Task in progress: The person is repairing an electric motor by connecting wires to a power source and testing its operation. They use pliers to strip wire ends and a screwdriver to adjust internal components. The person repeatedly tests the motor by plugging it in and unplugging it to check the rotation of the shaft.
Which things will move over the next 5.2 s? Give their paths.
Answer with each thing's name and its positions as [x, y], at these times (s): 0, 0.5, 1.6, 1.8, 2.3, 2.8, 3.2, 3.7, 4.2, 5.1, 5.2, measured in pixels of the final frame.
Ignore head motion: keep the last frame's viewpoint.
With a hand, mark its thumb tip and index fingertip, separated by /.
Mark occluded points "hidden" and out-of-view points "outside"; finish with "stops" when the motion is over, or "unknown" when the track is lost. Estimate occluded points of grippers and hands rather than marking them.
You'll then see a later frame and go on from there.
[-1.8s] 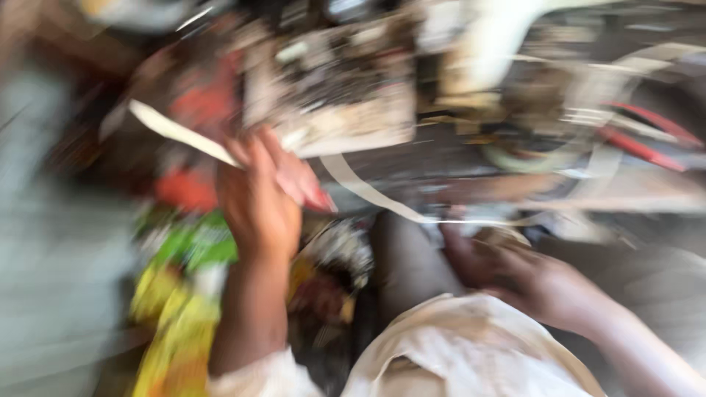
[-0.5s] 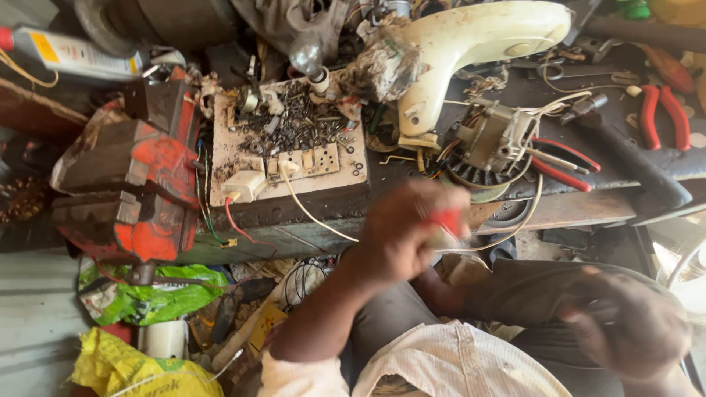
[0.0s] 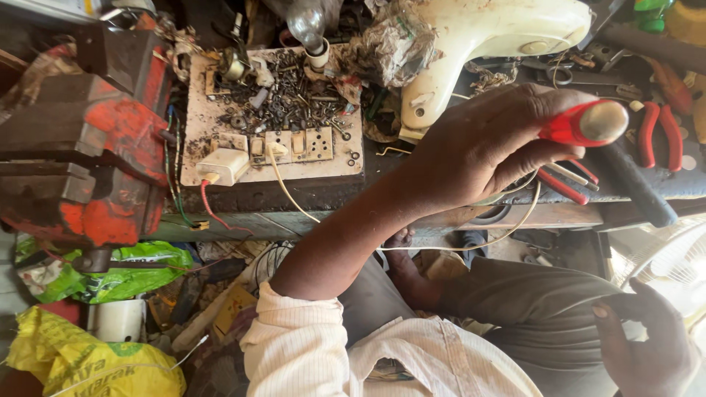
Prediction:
red-handled screwdriver: [568, 125] [515, 152] [532, 172] [542, 173] [550, 163] [537, 153] [508, 157] [509, 199] [540, 173] [533, 165] [530, 165]
combination pliers with red and black handles: [565, 180] [565, 180] [652, 206] outside outside [683, 236] outside outside outside outside outside
left hand: [566, 162]/[579, 106] [560, 179]/[541, 134] [543, 190]/[532, 151] [550, 192]/[540, 158] [566, 191]/[563, 156] [563, 188]/[578, 165] [547, 190]/[523, 166] [529, 228]/[514, 201] [549, 207]/[530, 174] [547, 201]/[529, 165] [546, 201]/[529, 165]
right hand: [598, 305]/[623, 306] [589, 296]/[619, 290] [655, 243]/[703, 222] outside outside outside outside outside outside [701, 261]/outside [699, 259]/outside

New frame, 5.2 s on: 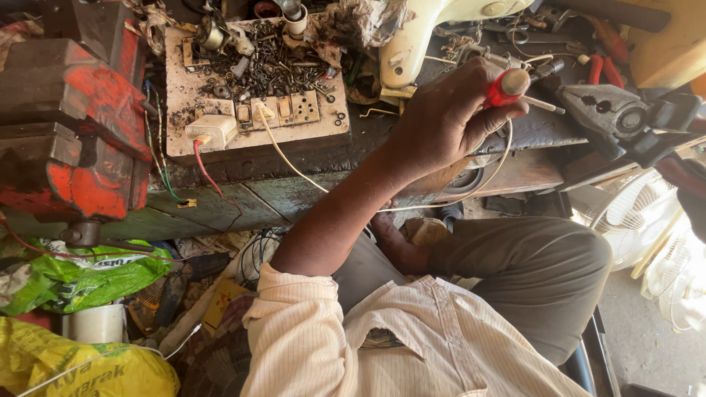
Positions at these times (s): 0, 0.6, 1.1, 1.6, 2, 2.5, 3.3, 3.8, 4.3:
red-handled screwdriver: [504, 88] [493, 86] [490, 90] [488, 95] [485, 95] [521, 114] [472, 113] [395, 176] [439, 201]
combination pliers with red and black handles: [651, 125] [644, 125] [638, 124] [634, 124] [633, 123] [644, 139] [602, 159] [682, 119] [621, 62]
left hand: [521, 117]/[503, 88] [524, 115]/[509, 90] [524, 116]/[511, 90] [524, 118]/[509, 92] [522, 120]/[507, 95] [538, 129]/[532, 98] [530, 134]/[524, 121] [462, 193]/[444, 183] [454, 200]/[464, 195]
right hand: [635, 175]/[654, 126] [622, 169]/[644, 121] [617, 169]/[640, 121] [612, 173]/[637, 125] [609, 176]/[634, 129] [606, 185]/[633, 136] [615, 202]/[651, 151] [609, 186]/[648, 140] [513, 214]/[524, 162]

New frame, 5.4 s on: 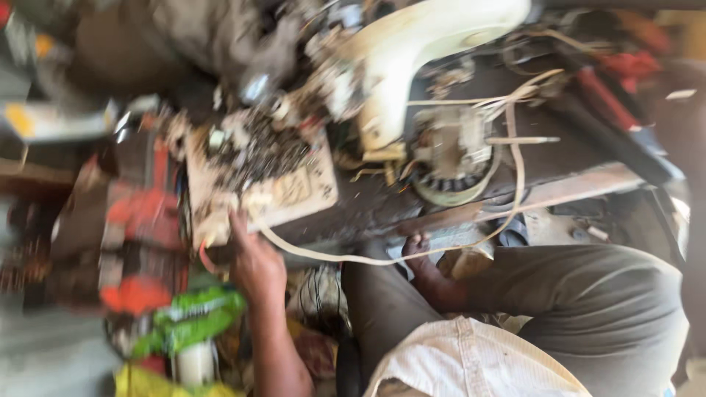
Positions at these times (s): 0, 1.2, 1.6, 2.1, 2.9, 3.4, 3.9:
left hand: [258, 238]/[231, 209] [258, 235]/[239, 218] [243, 233]/[230, 217] [253, 238]/[237, 223] [238, 222]/[219, 209] [244, 221]/[225, 205] [238, 227]/[220, 210]
right hand: [619, 115]/[636, 90] [529, 212]/[536, 199] [446, 284]/[448, 265] [441, 299]/[445, 283] [448, 315]/[448, 294] [438, 317]/[430, 294] [437, 317]/[430, 292]

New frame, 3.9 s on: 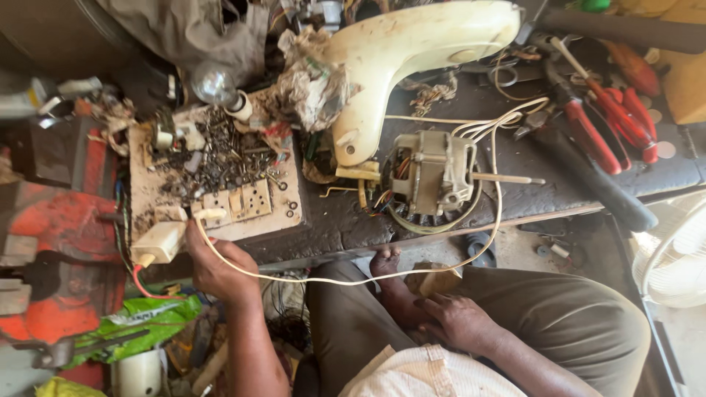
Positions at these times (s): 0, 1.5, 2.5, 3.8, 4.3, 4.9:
left hand: [209, 240]/[188, 221] [211, 238]/[179, 220] [207, 238]/[176, 220] [210, 233]/[173, 208] [210, 237]/[184, 221] [212, 234]/[194, 221]
right hand: [424, 329]/[418, 302] [437, 334]/[428, 309] [438, 330]/[428, 307] [440, 329]/[430, 309] [445, 324]/[431, 308] [441, 328]/[432, 305]

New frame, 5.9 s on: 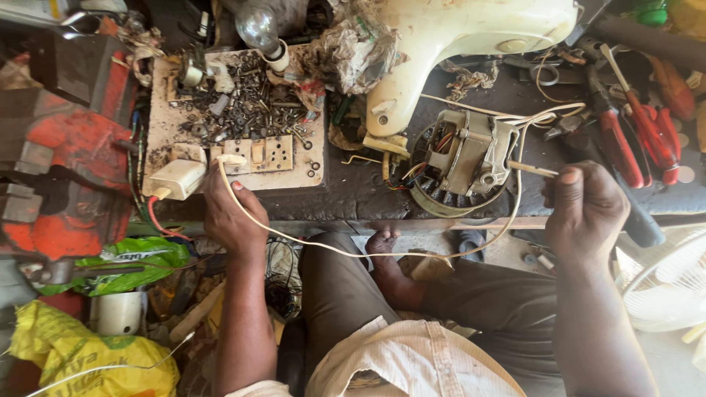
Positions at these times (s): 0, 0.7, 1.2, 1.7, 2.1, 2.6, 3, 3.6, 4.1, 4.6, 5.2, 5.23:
right hand: [574, 169]/[554, 183] [620, 213]/[577, 194] [569, 254]/[551, 229] [540, 251]/[529, 225] [538, 248]/[527, 224] [507, 247]/[532, 231] [500, 244]/[576, 170] [461, 199]/[479, 107] [467, 173]/[494, 102] [461, 189]/[482, 109] [644, 243]/[680, 199] [641, 240]/[668, 203]

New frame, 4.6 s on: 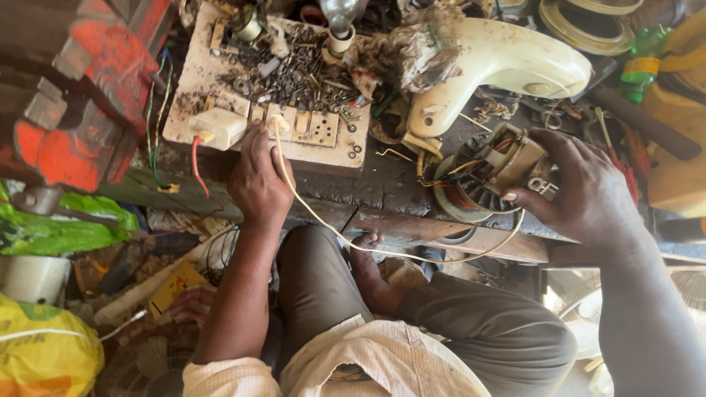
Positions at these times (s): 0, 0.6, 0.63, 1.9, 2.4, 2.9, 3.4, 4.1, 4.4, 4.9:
right hand: [507, 192]/[540, 126] [648, 257]/[665, 228] [640, 256]/[651, 232] [569, 231]/[566, 209] [557, 225]/[559, 210] [556, 224]/[556, 213] [544, 221]/[550, 215] stops

